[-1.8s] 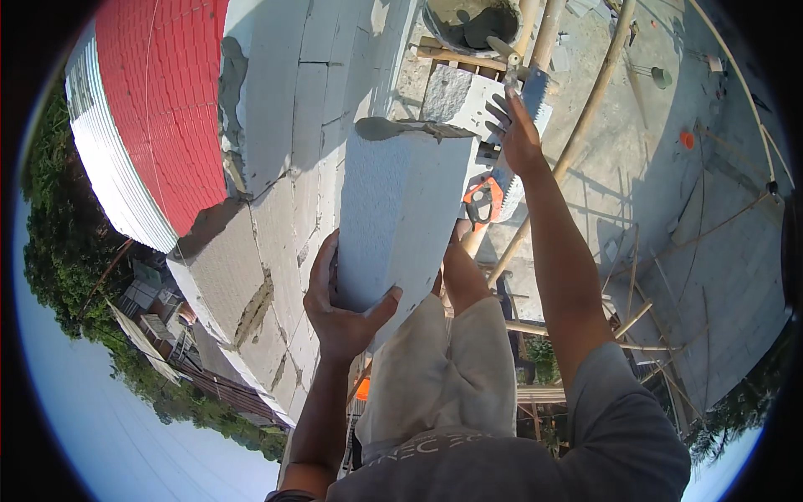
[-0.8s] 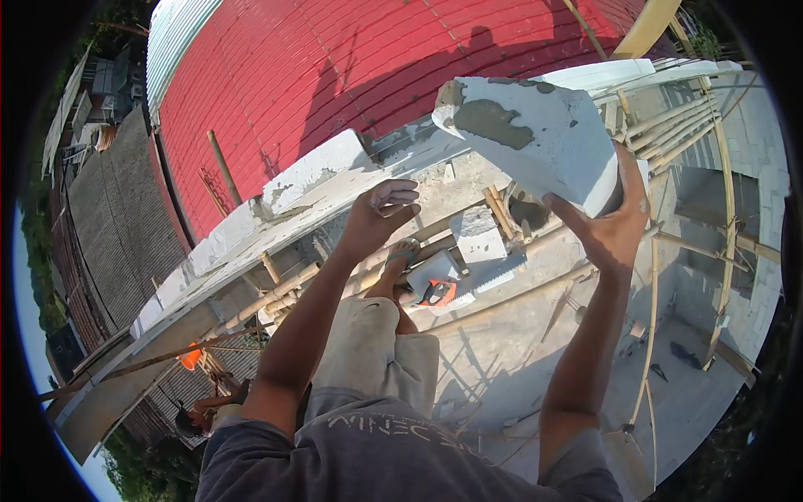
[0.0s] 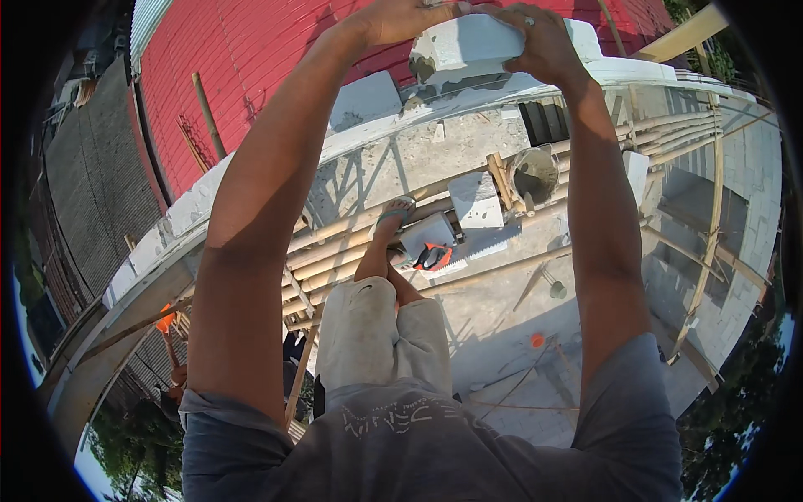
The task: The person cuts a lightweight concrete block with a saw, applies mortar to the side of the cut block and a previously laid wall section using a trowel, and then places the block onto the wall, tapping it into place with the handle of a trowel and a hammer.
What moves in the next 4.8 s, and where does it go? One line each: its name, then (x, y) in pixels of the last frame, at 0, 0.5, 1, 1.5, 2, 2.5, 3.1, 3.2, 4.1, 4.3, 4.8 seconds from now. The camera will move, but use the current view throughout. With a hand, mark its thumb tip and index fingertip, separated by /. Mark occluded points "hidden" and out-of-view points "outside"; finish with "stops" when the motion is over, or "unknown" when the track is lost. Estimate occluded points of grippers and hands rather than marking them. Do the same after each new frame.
mortared concrete block: (474, 48) (438, 78) (434, 80) (482, 74) (446, 66) (410, 35) (456, 66) (455, 63) (492, 62) stops
wooden-handled hatchet hammer: (454, 227) (454, 227) (454, 227) (454, 227) (454, 227) (454, 227) (485, 217) (475, 228) (453, 126) (452, 131) (495, 149)
left hand: (456, 15)/outside (448, 67)/(444, 52) (438, 69)/(430, 52) (479, 73)/(476, 39) (469, 37)/(435, 4) outside (470, 43)/(434, 16) (462, 45)/(423, 14) (489, 63)/(459, 45) (486, 68)/(450, 43) (489, 67)/(454, 40)
right hand: (509, 58)/(485, 16) (468, 76)/(453, 46) (456, 78)/(447, 47) (468, 183)/(490, 156) (488, 207)/(486, 206) (485, 186)/(489, 185) (504, 219)/(497, 223) (494, 229)/(490, 232) (466, 106)/(462, 109) (463, 110)/(460, 112) (492, 132)/(492, 134)

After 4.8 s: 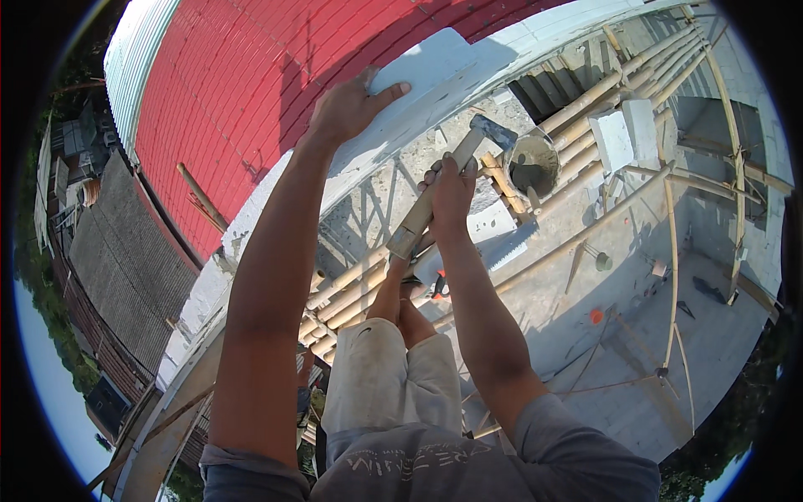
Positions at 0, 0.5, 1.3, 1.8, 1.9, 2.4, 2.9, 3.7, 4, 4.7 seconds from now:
mortared concrete block: (414, 78) (424, 82) (398, 95) (408, 98) (405, 97) (412, 97) (410, 98) (417, 94) (415, 96) (407, 94)
wooden-handled hatchet hammer: (449, 176) (493, 97) (470, 99) (448, 137) (451, 181) (363, 210) (364, 209) (385, 180) (398, 170) (470, 103)
left hand: (408, 87)/(372, 68) (415, 84)/(383, 74) (397, 84)/(372, 62) (397, 98)/(370, 80) (381, 106)/(362, 79) (383, 100)/(371, 79) (380, 100)/(368, 78) (392, 102)/(363, 78) (389, 101)/(362, 78) (380, 96)/(364, 82)
right hand: (447, 152)/(450, 154) (485, 120)/(504, 103) (472, 117)/(483, 112) (446, 156)/(449, 153) (447, 169)/(438, 170) (375, 177)/(362, 184) (367, 175)/(355, 183) (394, 149)/(382, 152) (404, 137)/(395, 145) (474, 131)/(492, 120)

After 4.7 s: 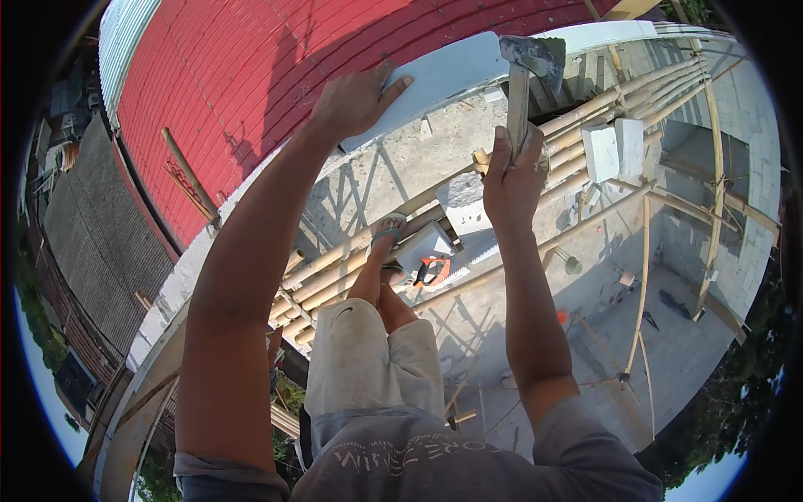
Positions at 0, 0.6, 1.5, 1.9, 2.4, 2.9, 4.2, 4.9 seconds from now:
mortared concrete block: (433, 82) (433, 85) (443, 75) (448, 73) (444, 74) (449, 76) (428, 88) (418, 90)
wooden-handled hatchet hammer: (518, 107) (508, 107) (534, 113) (547, 101) (527, 108) (527, 118) (522, 104) (458, 128)
left hand: (409, 79)/(389, 62) (411, 81)/(393, 71) (451, 55)/(432, 51) (453, 60)/(431, 58) (448, 59)/(424, 61) (451, 53)/(427, 57) (429, 61)/(406, 73) (336, 86)/(341, 83)
right hand: (499, 130)/(516, 122) (491, 130)/(502, 137) (531, 98)/(528, 104) (543, 99)/(534, 100) (523, 100)/(515, 104) (518, 107)/(514, 105) (509, 135)/(534, 105) (453, 157)/(468, 122)

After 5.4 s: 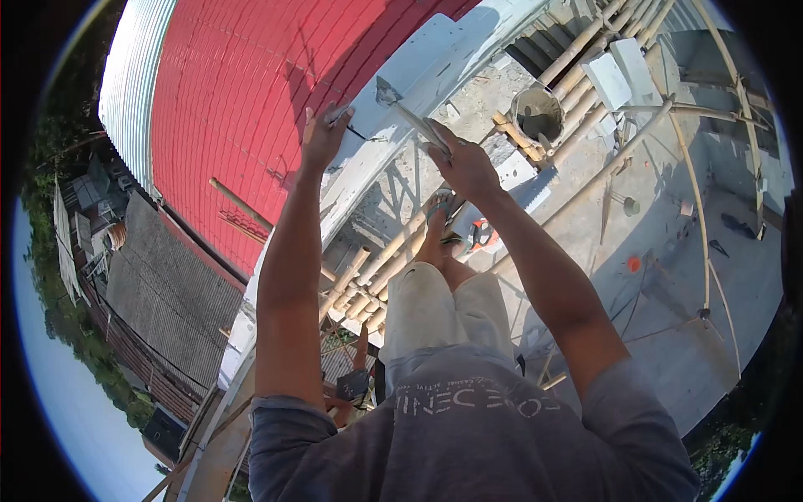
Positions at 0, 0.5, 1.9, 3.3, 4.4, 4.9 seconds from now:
wooden-handled hatchet hammer: (419, 125) (519, 327) (509, 340) (505, 337) (503, 339) (539, 319)
left hand: (351, 109)/(351, 104) (336, 106)/(322, 91) (350, 201)/(335, 181) (372, 225)/(368, 212) (389, 230)/(385, 201) (388, 223)/(384, 209)
right hand: (430, 146)/(433, 120) (509, 330)/(508, 336) (509, 330)/(502, 336) (501, 338)/(491, 343) (496, 341)/(483, 349) (527, 321)/(518, 327)

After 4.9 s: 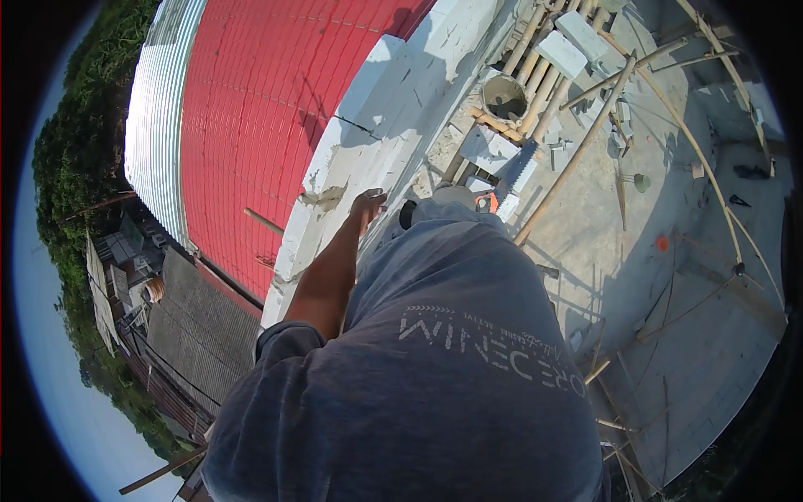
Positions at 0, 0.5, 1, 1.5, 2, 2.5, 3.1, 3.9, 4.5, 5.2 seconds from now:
wooden-handled hatchet hammer: (547, 272) (549, 265) (550, 258) (501, 314) (505, 310) (511, 325) (516, 303) (527, 267) (475, 191) (467, 185)
left hand: (385, 193)/(383, 188) (387, 225)/(388, 225) (371, 215)/(371, 215) (346, 213)/(339, 195) (322, 168)/(302, 142) (313, 167)/(295, 131) (338, 168)/(318, 135) (390, 196)/(384, 188) (446, 212)/(441, 213) (451, 209)/(442, 199)
right hand: (535, 275)/(529, 286) (553, 258)/(551, 267) (543, 263)/(542, 270) (494, 305)/(488, 314) (493, 310)/(487, 315) (501, 330)/(496, 336) (502, 305)/(497, 311) (497, 273)/(501, 276) (435, 233)/(440, 225) (465, 210)/(480, 210)

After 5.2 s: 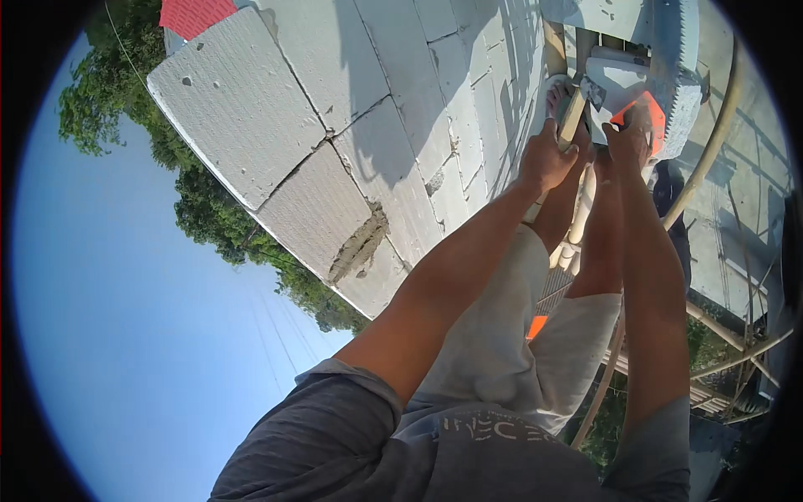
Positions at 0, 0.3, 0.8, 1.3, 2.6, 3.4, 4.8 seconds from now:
wooden-handled hatchet hammer: (571, 123) (597, 113) (627, 121) (645, 123) stops
orange-handled hand saw: (659, 82) (684, 93) (722, 113) (724, 124) (736, 133) (743, 160) (739, 123)
broken concrete block with mortar spots: (609, 15) (609, 15) (609, 15) (638, 8) hidden hidden (675, 13)
left hand: (573, 146)/(553, 127) (592, 142)/(578, 119) (595, 135)/(579, 125) (568, 3)/(574, 14) (653, 28)/(588, 6) unknown
right hand: (606, 120)/(632, 109) (664, 144)/(663, 151) (684, 171)/(680, 179) (664, 174)/(658, 173) (669, 160)/(663, 163) (671, 163)/(664, 169) (709, 174)/(714, 173)

